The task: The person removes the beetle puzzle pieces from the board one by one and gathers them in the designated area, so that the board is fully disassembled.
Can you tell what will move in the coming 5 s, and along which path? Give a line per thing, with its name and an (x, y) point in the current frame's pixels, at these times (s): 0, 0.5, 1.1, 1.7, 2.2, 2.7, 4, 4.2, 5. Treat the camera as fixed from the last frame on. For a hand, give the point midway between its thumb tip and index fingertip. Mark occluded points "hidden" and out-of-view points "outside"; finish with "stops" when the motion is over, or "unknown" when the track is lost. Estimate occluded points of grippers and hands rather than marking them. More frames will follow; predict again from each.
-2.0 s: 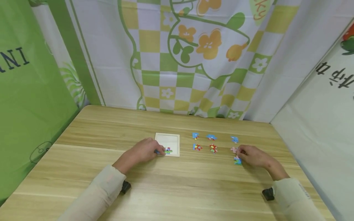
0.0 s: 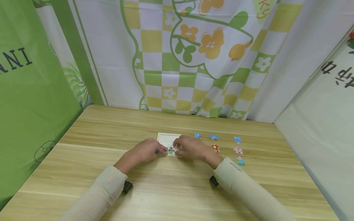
green and purple puzzle piece: (170, 150) (170, 150) (168, 151) (169, 151) (169, 151) (168, 151) (208, 158) (214, 159) (217, 158)
right hand: (177, 149) (174, 151) (175, 152) (174, 151) (175, 150) (174, 147) (213, 152) (219, 154) (221, 153)

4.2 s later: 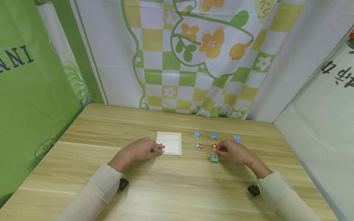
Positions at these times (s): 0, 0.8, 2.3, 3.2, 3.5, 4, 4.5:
right hand: (218, 153) (221, 152) (204, 146) (169, 148) stops

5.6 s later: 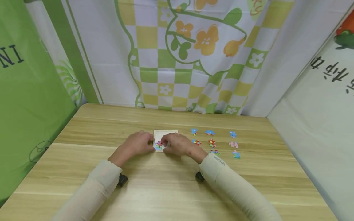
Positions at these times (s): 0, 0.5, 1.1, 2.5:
magenta, green and blue puzzle piece: (158, 146) (158, 145) (165, 145) (196, 152)
right hand: (165, 146) (165, 143) (171, 142) (202, 149)

